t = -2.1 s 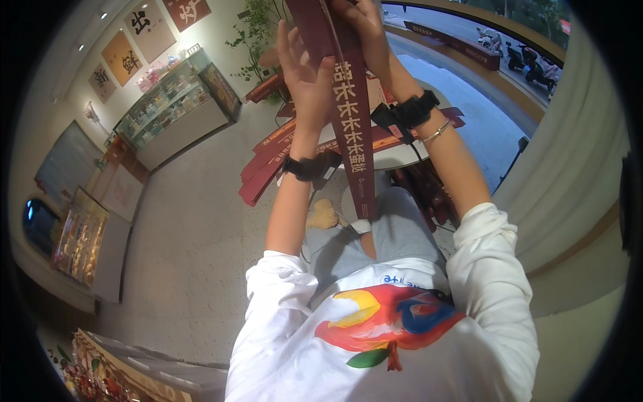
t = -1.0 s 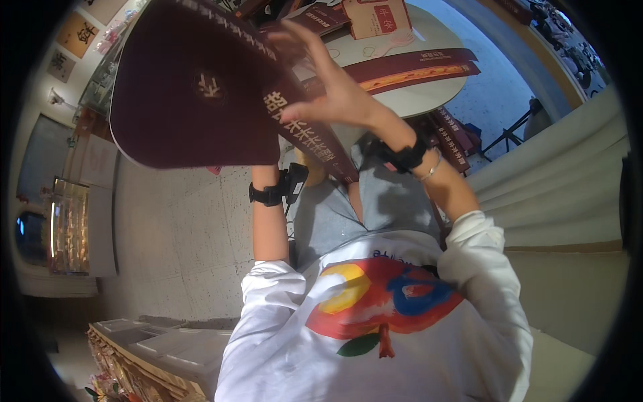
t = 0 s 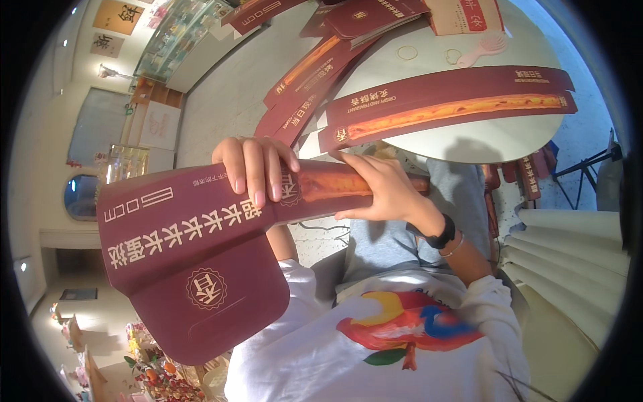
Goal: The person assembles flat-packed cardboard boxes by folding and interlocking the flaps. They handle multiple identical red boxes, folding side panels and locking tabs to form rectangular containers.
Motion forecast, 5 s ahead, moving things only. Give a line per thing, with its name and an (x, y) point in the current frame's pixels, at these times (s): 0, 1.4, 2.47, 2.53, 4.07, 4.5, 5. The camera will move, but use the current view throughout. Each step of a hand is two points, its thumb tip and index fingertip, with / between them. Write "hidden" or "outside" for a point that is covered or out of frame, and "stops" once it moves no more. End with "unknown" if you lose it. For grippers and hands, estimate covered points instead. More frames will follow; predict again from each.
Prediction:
long red cardboard box: (321, 188) (297, 181) (296, 183) (300, 185) (413, 163) (387, 188) (449, 169)
red cardboard sleeve with handle flap: (191, 246) (162, 200) (178, 191) (180, 192) (453, 187) (471, 198) (555, 193)
left hand: (221, 183)/(236, 186) (244, 183)/(222, 179) (235, 213)/(211, 176) (235, 215)/(210, 179) (448, 170)/(412, 140) (460, 172)/(440, 139) (469, 207)/(451, 119)
right hand: (341, 216)/(339, 151) (177, 224)/(176, 150) (266, 190)/(223, 139) (266, 192)/(225, 141) (436, 327)/(527, 3) (447, 244)/(478, 91) unknown

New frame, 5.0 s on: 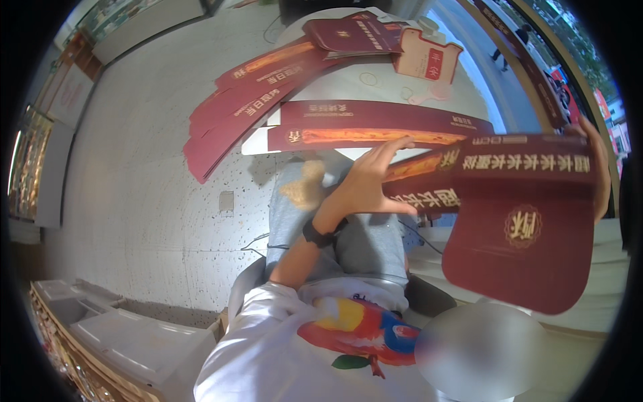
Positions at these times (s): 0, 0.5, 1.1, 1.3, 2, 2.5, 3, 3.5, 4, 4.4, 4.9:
long red cardboard box: (434, 181) (436, 178) (435, 192) (481, 203) (419, 230) (484, 170) (435, 103) (351, 65) (326, 62) (316, 62) (234, 131)
red cardboard sleeve with handle flap: (522, 196) (517, 193) (494, 216) (579, 234) (502, 221) (556, 108) outside outside outside outside (96, 43)
left hand: (420, 216)/(420, 145) (436, 211)/(426, 158) (436, 224)/(440, 161) (434, 231)/(441, 175) (366, 255)/(379, 219) (439, 245)/(434, 178) (407, 130)/(392, 80) (296, 19)/(333, 12) outside outside (72, 77)/(85, 61)
right hand: (585, 196)/(586, 130) (581, 193)/(548, 128) (536, 220)/(539, 176) (609, 236)/(606, 200) (529, 191)/(506, 177) (571, 150)/(560, 125) (523, 24)/outside outside (330, 174)/(353, 101) (332, 154)/(335, 103) (447, 227)/(418, 179)

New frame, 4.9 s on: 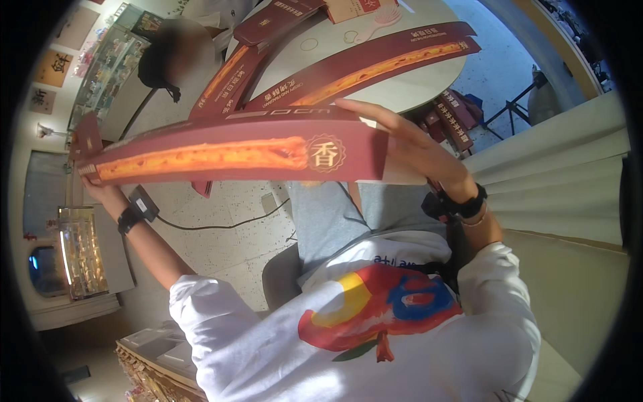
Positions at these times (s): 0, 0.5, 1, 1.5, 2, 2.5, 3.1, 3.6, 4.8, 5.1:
long red cardboard box: (196, 153) (205, 215) (228, 201) (253, 193) (281, 171) (288, 179) (305, 204) (320, 191) (326, 195) (308, 218)
red cardboard sleeve with handle flap: (86, 146) (102, 238) (115, 260) (128, 269) (144, 251) (144, 263) (142, 276) (148, 272) (158, 268) (154, 269)
left hand: (82, 175)/(86, 160) (112, 254)/(110, 235) (128, 277)/(121, 259) (140, 287)/(133, 272) (156, 270)/(146, 257) (159, 279)/(149, 263) (161, 286)/(152, 266) (163, 285)/(155, 264) (170, 280)/(162, 263) (165, 283)/(155, 263)
right hand: (382, 146)/(341, 112) (351, 184)/(348, 147) (336, 170)/(358, 108) (386, 103)/(378, 88) (462, 100)/(433, 77) (448, 99)/(443, 67) (451, 156)/(417, 79) (517, 136)/(465, 79) (469, 119)/(453, 101) (479, 115)/(485, 91)

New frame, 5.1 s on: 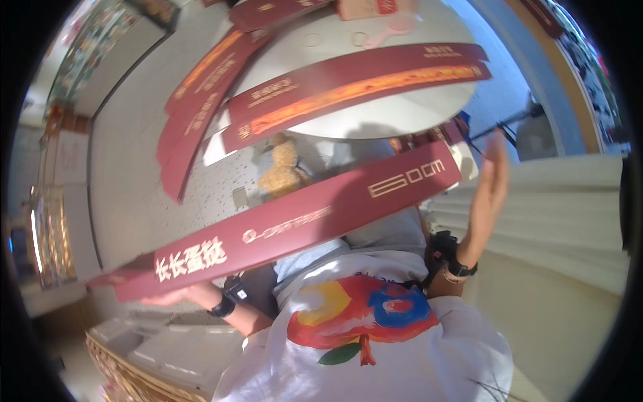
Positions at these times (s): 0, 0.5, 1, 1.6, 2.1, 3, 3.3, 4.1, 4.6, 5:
long red cardboard box: (286, 229) (174, 216) (201, 202) (179, 152) (238, 156) (276, 108) (289, 103) (304, 99) (293, 73) (318, 85)
red cardboard sleeve with handle flap: (126, 280) (93, 167) (113, 151) (52, 88) (133, 77) (219, 1) (260, 7) (337, 92) (289, 22) (330, 38)
left hand: (138, 296)/(125, 272) (66, 208)/(78, 169) (85, 202)/(100, 155) (253, 181)/(213, 114) (284, 176)/(263, 137) (350, 183)/(330, 156) (346, 182)/(334, 154) (334, 183)/(320, 139) (362, 215)/(356, 169) (352, 224)/(347, 176)
right hand: (488, 159)/(497, 133) (325, 275)/(295, 194) (336, 258)/(300, 197) (72, 61)/(100, 20) (187, 102)/(209, 101) (256, 40)/(279, 64) (291, 56)/(311, 81) (351, 141)/(353, 140) (328, 65)/(334, 79) (350, 99)/(347, 98)

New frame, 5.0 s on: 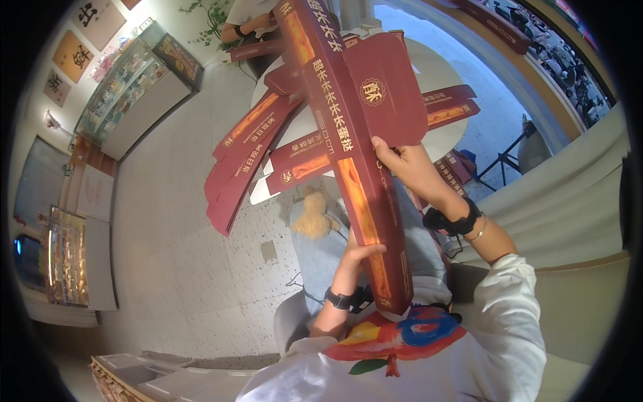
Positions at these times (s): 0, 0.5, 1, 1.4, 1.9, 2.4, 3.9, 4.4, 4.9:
long red cardboard box: (347, 136) (310, 139) (261, 161) (276, 194) (306, 105) (329, 123) (355, 122) (352, 133) (365, 111)
red cardboard sleeve with handle flap: (354, 98) (282, 91) (243, 120) (276, 169) (322, 79) (353, 105) (352, 105) (343, 114) (378, 129)
left hand: (381, 248)/(373, 211) (185, 131)/(227, 102) (171, 77)/(180, 68) (171, 80)/(179, 73) (148, 141)/(166, 132) (235, 154)/(235, 146) (268, 166)/(266, 133) (256, 172)/(257, 146) (248, 182)/(221, 144)
right hand: (372, 143)/(369, 143) (329, 118)/(329, 118) (273, 147)/(289, 154) (307, 194)/(321, 202) (362, 68)/(388, 72) (397, 93)/(391, 82) (448, 79)/(430, 72) (460, 93)/(456, 56) (451, 101)/(445, 74)

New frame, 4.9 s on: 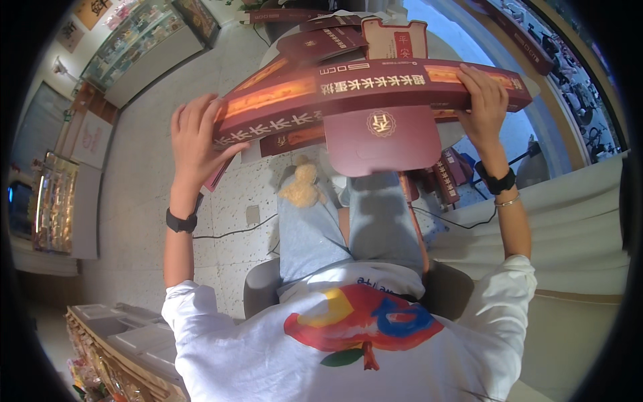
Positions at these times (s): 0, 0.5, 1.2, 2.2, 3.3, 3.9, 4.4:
long red cardboard box: (370, 88) (361, 101) (366, 124) (365, 107) (392, 155) (365, 219) (429, 200)
red cardboard sleeve with handle flap: (379, 109) (386, 117) (376, 116) (364, 86) (404, 143) (365, 210) (419, 180)
left hand: (241, 139)/(220, 97) (237, 158)/(203, 124) (216, 127)/(229, 135) (185, 112)/(216, 111) (215, 176)/(217, 154) (221, 202)/(225, 195) (290, 174)/(291, 173)
right hand: (459, 99)/(457, 70) (456, 101)/(459, 75) (462, 136)/(469, 91) (503, 106)/(502, 95) (525, 153)/(523, 142) (458, 235)/(450, 206) (471, 219)/(464, 217)

